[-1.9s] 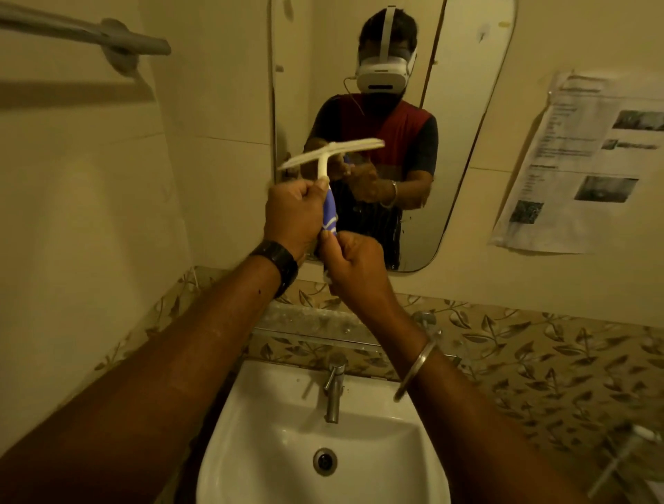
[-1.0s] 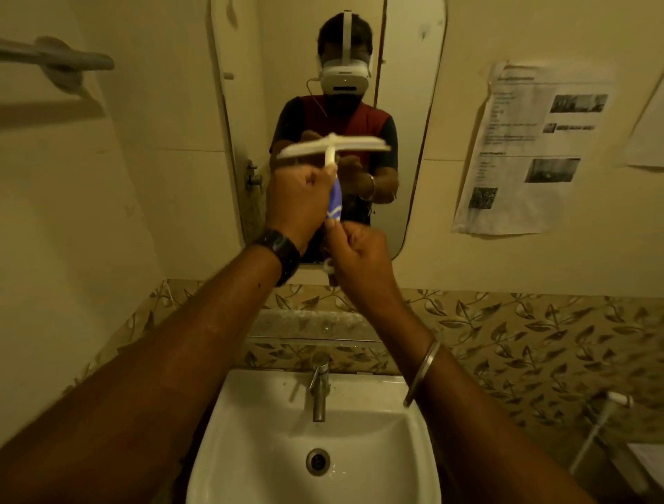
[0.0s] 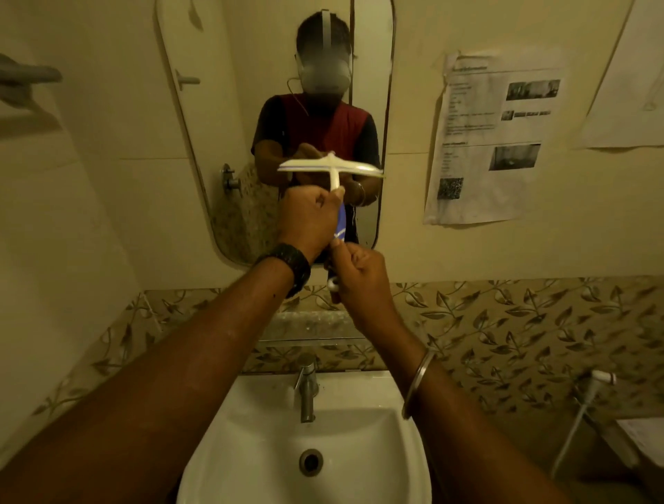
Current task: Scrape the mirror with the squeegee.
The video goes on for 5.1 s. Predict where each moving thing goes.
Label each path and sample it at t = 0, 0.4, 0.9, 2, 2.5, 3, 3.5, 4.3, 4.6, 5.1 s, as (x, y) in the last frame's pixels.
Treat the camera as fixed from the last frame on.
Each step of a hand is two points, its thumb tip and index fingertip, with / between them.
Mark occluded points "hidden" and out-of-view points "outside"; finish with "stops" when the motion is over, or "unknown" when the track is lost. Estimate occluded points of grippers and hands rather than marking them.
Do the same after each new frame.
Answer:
white squeegee with blue handle: (338, 207) (361, 183) (368, 198) (305, 225) (273, 227) (263, 174) (246, 127) (215, 162) (221, 226) (224, 229)
left hand: (339, 189)/(337, 214) (361, 161)/(357, 188) (368, 179)/(362, 207) (309, 209)/(301, 234) (276, 207)/(268, 234) (266, 158)/(259, 186) (249, 103)/(244, 137) (214, 138)/(215, 172) (219, 205)/(221, 236) (221, 209)/(225, 236)
right hand: (337, 241)/(332, 274) (359, 216)/(353, 247) (362, 234)/(355, 266) (295, 262)/(283, 287) (264, 259)/(256, 289) (256, 215)/(250, 247) (238, 168)/(228, 199) (208, 196)/(204, 231) (216, 258)/(214, 290) (221, 262)/(220, 292)

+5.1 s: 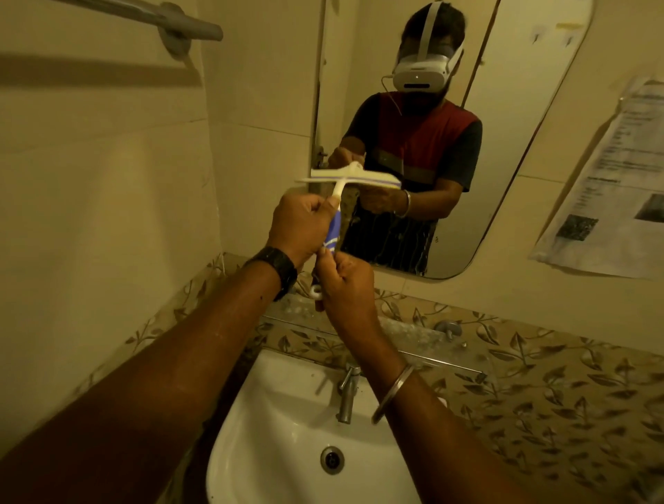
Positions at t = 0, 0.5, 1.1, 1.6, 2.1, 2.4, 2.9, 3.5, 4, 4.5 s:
white squeegee with blue handle: (334, 216) (336, 200) (333, 214) (328, 213) (358, 211) (369, 266) (404, 247) (442, 263) (470, 265) (478, 271)
left hand: (335, 195)/(329, 223) (337, 178)/(329, 206) (333, 191)/(327, 220) (326, 193)/(323, 220) (358, 189)/(352, 217) (370, 244)/(358, 275) (407, 228)/(398, 257) (444, 243)/(433, 270) (471, 245)/(461, 271) (479, 252)/(469, 278)
right hand: (325, 249)/(317, 279) (327, 232)/(319, 263) (324, 247)/(316, 276) (322, 246)/(316, 278) (350, 248)/(343, 278) (359, 295)/(350, 321) (393, 282)/(383, 308) (430, 293)/(420, 321) (456, 297)/(448, 325) (460, 300)/(447, 327)

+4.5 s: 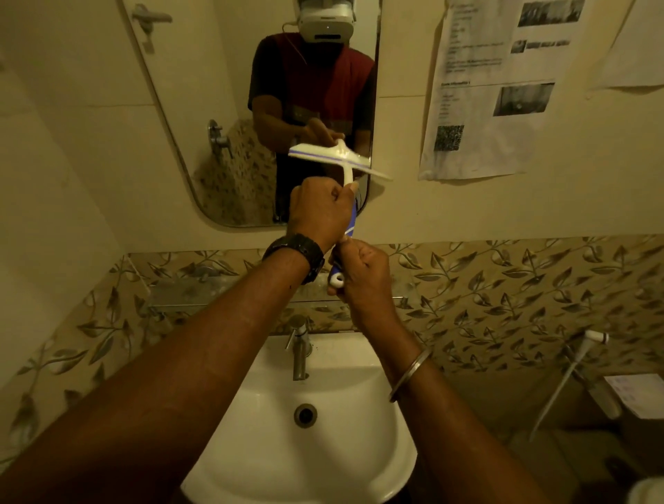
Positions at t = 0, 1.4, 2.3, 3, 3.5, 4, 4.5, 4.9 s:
white squeegee with blue handle: (352, 203) (306, 216) (249, 222) (200, 205) (205, 225) (232, 244) (234, 244) (217, 227)
left hand: (353, 184)/(344, 212) (306, 197)/(294, 228) (252, 200)/(243, 230) (203, 184)/(189, 217) (204, 206)/(209, 235) (223, 229)/(236, 254) (223, 234)/(240, 246) (203, 217)/(223, 231)
right hand: (342, 235)/(334, 263) (297, 251)/(290, 281) (245, 249)/(237, 278) (196, 237)/(193, 270) (202, 257)/(201, 287) (233, 275)/(236, 300) (247, 280)/(257, 298) (229, 262)/(244, 279)

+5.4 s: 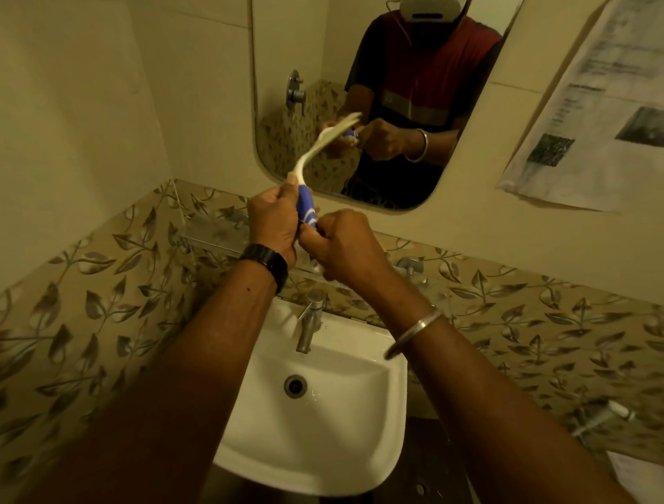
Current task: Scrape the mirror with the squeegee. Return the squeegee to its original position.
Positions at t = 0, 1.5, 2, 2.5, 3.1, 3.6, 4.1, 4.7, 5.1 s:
white squeegee with blue handle: (303, 189) (420, 242) (404, 230) (350, 223) (349, 234) (423, 300) (505, 388) (491, 471) (451, 491)
left hand: (292, 177)/(308, 196) (412, 227)/(420, 248) (401, 207)/(397, 241) (352, 201)/(339, 232) (351, 219)/(353, 230) (425, 299)/(423, 294) (506, 402)/(510, 388) (488, 484)/(489, 471) (448, 498)/(445, 488)
right hand: (306, 229)/(315, 251) (422, 280)/(425, 305) (395, 264)/(391, 297) (339, 256)/(329, 288) (345, 277)/(325, 301) (412, 365)/(397, 382) (486, 449)/(485, 441) outside outside

